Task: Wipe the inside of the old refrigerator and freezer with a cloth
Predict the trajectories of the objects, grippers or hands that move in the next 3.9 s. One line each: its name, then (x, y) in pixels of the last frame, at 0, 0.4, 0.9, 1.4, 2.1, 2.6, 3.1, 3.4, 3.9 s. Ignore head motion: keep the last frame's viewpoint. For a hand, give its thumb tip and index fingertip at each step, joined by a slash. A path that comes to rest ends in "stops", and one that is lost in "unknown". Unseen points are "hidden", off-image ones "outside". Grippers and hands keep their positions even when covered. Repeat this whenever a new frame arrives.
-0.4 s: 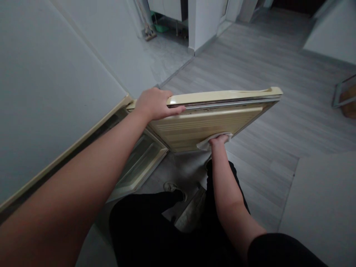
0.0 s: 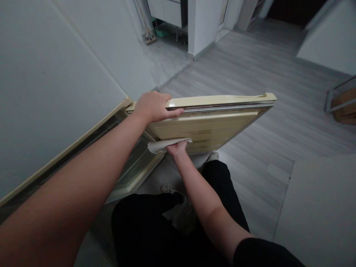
cream-edged freezer door: (201, 128) (198, 128) (201, 124) (199, 130) (205, 147) (204, 150) (201, 169) (184, 200) (186, 203)
white cloth: (167, 144) (201, 138) (201, 128) (148, 176) (278, 164) (268, 166) (257, 214) outside outside
small marble-patterned stool: (182, 217) (182, 217) (182, 217) (182, 217) (182, 217) (190, 220) (201, 234) (201, 241) (205, 247)
left hand: (180, 112)/(171, 106) (180, 113)/(170, 107) (181, 112)/(169, 106) (181, 110)/(168, 106) (175, 145)/(169, 128) (179, 261)/(181, 252) outside outside outside
right hand: (183, 132)/(172, 125) (220, 126)/(212, 116) (186, 129)/(201, 124) (158, 170)/(151, 172) (293, 168)/(297, 155) (291, 147)/(286, 135) (276, 192)/(277, 174) (251, 261)/(253, 228) (260, 260)/(257, 223)

